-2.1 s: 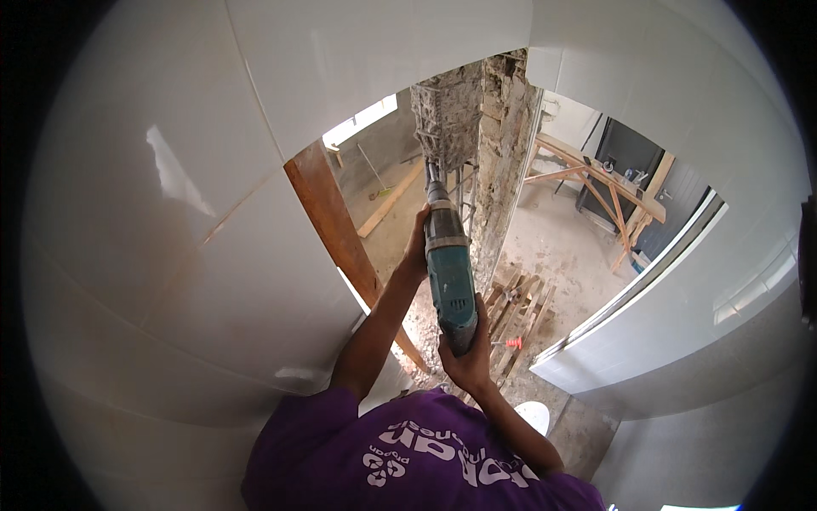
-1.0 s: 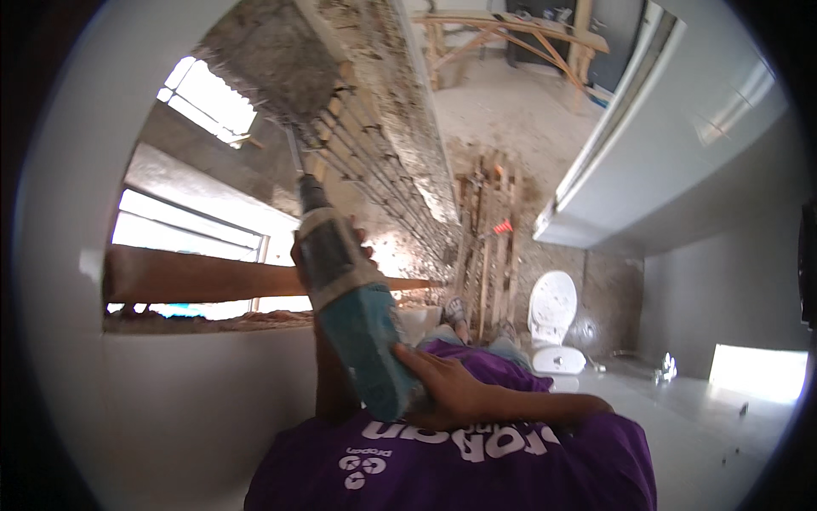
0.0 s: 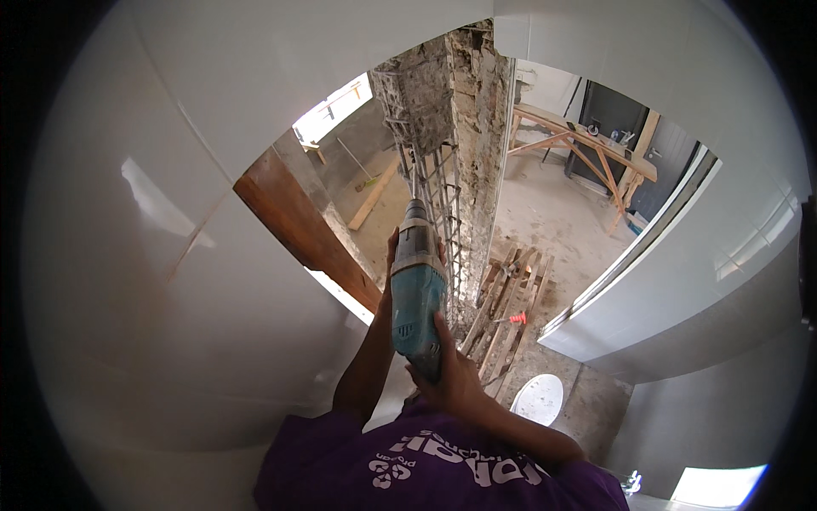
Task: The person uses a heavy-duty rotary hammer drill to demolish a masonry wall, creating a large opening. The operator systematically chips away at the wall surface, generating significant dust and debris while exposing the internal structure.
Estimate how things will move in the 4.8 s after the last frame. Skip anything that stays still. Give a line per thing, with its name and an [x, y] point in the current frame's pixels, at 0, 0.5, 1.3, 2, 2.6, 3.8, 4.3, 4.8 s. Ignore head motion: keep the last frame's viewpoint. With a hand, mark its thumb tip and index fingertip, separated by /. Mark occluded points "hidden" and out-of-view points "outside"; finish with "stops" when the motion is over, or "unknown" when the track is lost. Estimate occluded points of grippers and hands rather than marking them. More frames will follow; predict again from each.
teal rotary hammer drill: [417, 281] [513, 340] [522, 338] [531, 334] [509, 289] [501, 280] [485, 244] [509, 285]
left hand: [393, 232]/[437, 236] [469, 286]/[502, 291] [486, 297]/[514, 305] [499, 285]/[520, 296] [476, 234]/[497, 241] [464, 225]/[491, 233] [443, 201]/[470, 206] [477, 236]/[494, 246]
right hand: [416, 379]/[448, 319] [522, 432]/[548, 388] [543, 411]/[557, 373] [545, 416]/[566, 379] [526, 378]/[553, 327] [516, 371]/[547, 321] [511, 314]/[526, 264] [527, 370]/[535, 332]

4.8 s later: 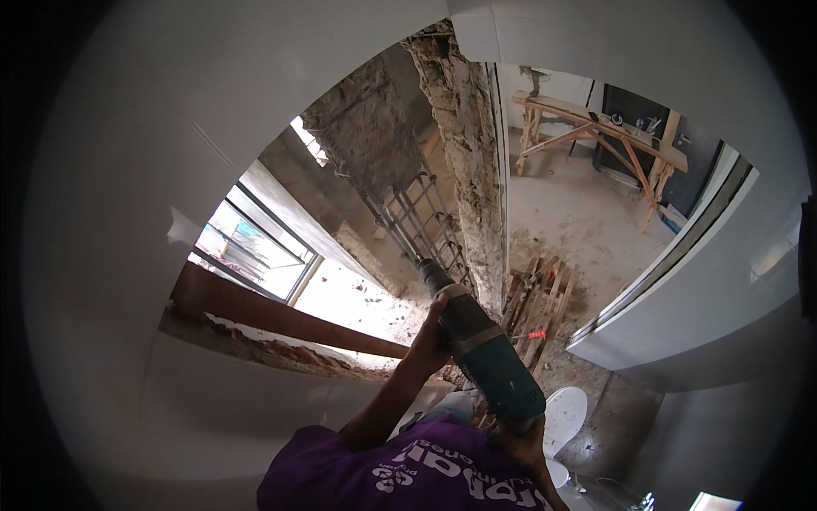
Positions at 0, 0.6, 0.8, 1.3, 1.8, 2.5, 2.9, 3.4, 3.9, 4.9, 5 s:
teal rotary hammer drill: [481, 345] [475, 376] [469, 371] [482, 353] [509, 331] [525, 298] [534, 292] [455, 265] [492, 349] [463, 361] [463, 362]
left hand: [441, 295]/[467, 300] [426, 316]/[464, 314] [419, 309]/[458, 307] [426, 294]/[466, 293] [446, 272]/[484, 272] [427, 243]/[488, 237] [430, 241]/[496, 233] [398, 231]/[441, 223] [448, 295]/[482, 300] [417, 302]/[459, 302] [415, 298]/[458, 298]
right hand: [497, 432]/[513, 391] [493, 455]/[520, 412] [485, 458]/[524, 411] [493, 452]/[528, 402] [536, 433]/[544, 400] [588, 413]/[596, 337] [605, 410]/[612, 325] [503, 337]/[511, 270] [498, 444]/[530, 392] [473, 455]/[513, 412] [469, 453]/[509, 405]

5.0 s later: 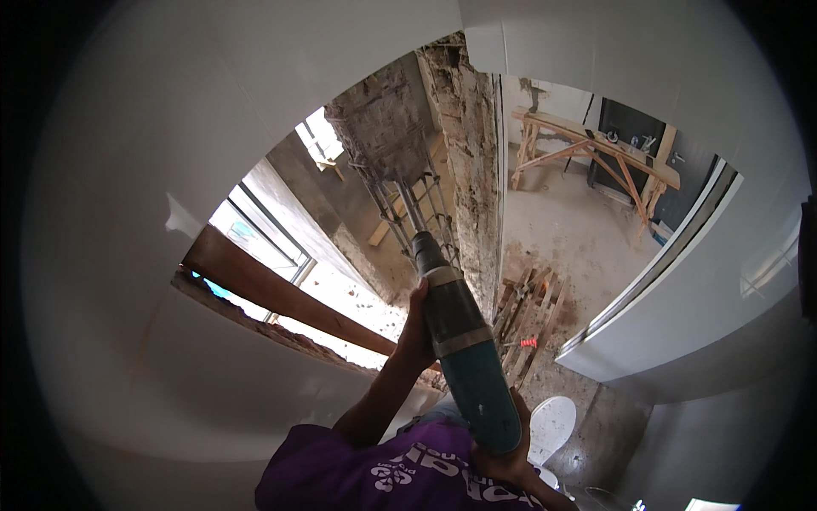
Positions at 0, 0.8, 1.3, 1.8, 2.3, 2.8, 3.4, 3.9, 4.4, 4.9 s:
teal rotary hammer drill: [463, 342] [478, 331] [490, 318] [498, 311] [512, 299] [501, 302] [495, 306] [505, 296] [484, 326] [502, 387]
left hand: [419, 280]/[459, 283] [429, 268]/[465, 273] [436, 255]/[476, 261] [439, 250]/[479, 253] [443, 239]/[488, 241] [436, 243]/[481, 246] [433, 248]/[479, 250] [436, 240]/[483, 241] [434, 273]/[473, 274] [467, 339]/[491, 341]
right hand: [470, 434]/[507, 388] [488, 422]/[511, 380] [498, 420]/[545, 360] [531, 413]/[559, 347] [553, 408]/[567, 343] [540, 404]/[563, 333] [530, 407]/[554, 339] [546, 401]/[565, 324] [506, 414]/[531, 360] [513, 450]/[534, 410]

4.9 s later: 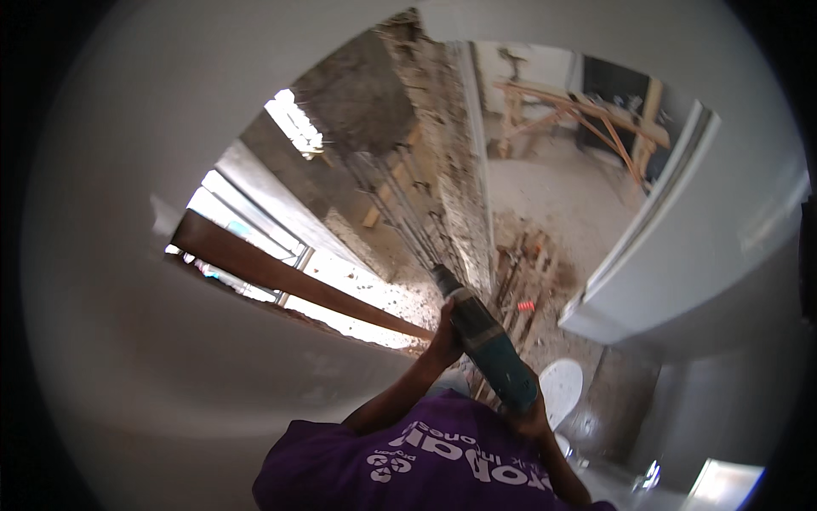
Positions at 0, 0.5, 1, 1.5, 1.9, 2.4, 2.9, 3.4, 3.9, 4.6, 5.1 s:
teal rotary hammer drill: [485, 341] [478, 379] [480, 361] [460, 301] [443, 292] [432, 265] [450, 287] [436, 293] [425, 287] [424, 231] [446, 285]
left hand: [445, 295]/[471, 297] [428, 345]/[461, 350] [440, 320]/[472, 324] [422, 246]/[452, 251] [411, 243]/[436, 249] [403, 221]/[426, 228] [414, 239]/[434, 246] [388, 239]/[423, 249] [386, 232]/[421, 240] [388, 187]/[412, 194] [411, 239]/[433, 244]
right hand: [502, 405]/[520, 363] [503, 420]/[518, 385] [502, 423]/[527, 386] [471, 386]/[508, 336] [456, 372]/[486, 328] [445, 339]/[467, 300] [462, 359]/[483, 321] [455, 392]/[484, 334] [436, 385]/[468, 330] [436, 295]/[460, 251] [467, 357]/[474, 319]

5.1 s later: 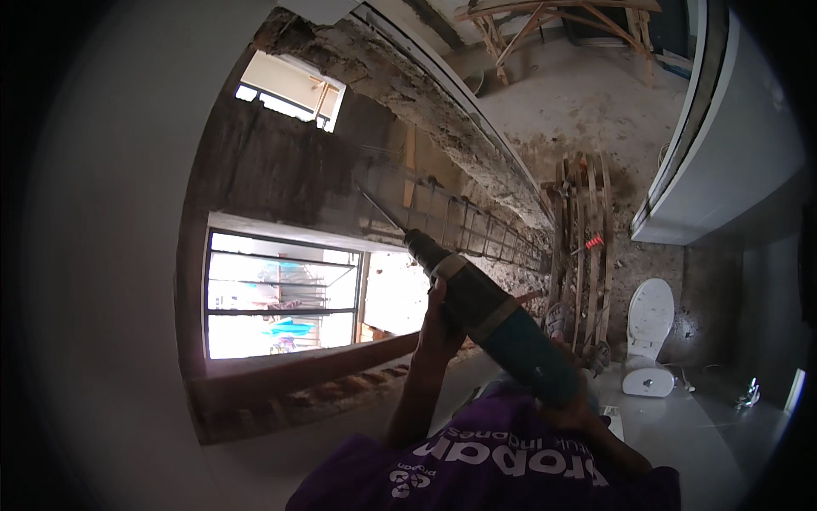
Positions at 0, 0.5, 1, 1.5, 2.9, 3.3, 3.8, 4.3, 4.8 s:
teal rotary hammer drill: [493, 319] [498, 346] [477, 332] [470, 329] [478, 267] [464, 285] [424, 234] [514, 328] [558, 390]
left hand: [432, 279]/[462, 269] [431, 305]/[467, 284] [412, 290]/[451, 273] [405, 286]/[444, 267] [378, 218]/[428, 193] [365, 227]/[414, 206] [354, 206]/[383, 184] [447, 284]/[488, 275] [497, 352]/[538, 338]
right hand: [537, 391]/[536, 352] [542, 430]/[556, 376] [519, 418]/[538, 362] [513, 430]/[536, 361] [553, 379]/[558, 272] [520, 390]/[528, 290] [467, 305]/[463, 227] [548, 416]/[578, 352] [594, 460]/[614, 397]

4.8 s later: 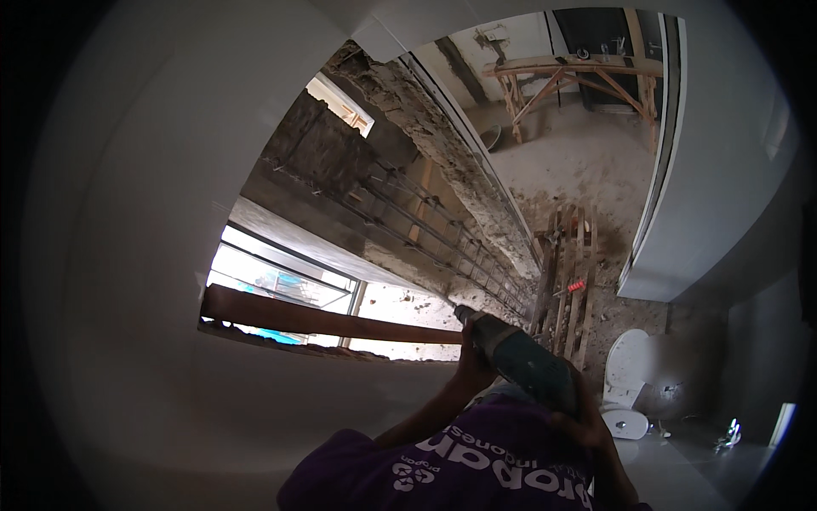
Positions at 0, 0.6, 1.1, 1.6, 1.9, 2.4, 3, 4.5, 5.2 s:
teal rotary hammer drill: [517, 355] [542, 393] [548, 385] [565, 377] [559, 370] [564, 372] [539, 379] [526, 377] [531, 372]
left hand: [467, 322]/[504, 320] [504, 377]/[541, 378] [513, 373]/[545, 373] [529, 374]/[553, 378] [525, 369]/[554, 378] [530, 372]/[558, 376] [503, 372]/[533, 369] unknown
right hand: [550, 419]/[567, 361] [561, 423]/[570, 377] [569, 405]/[577, 372] [581, 388]/[586, 385] [574, 380]/[579, 383] [574, 387]/[581, 389] [551, 400]/[560, 392] [556, 388]/[560, 375] [563, 402]/[572, 367]

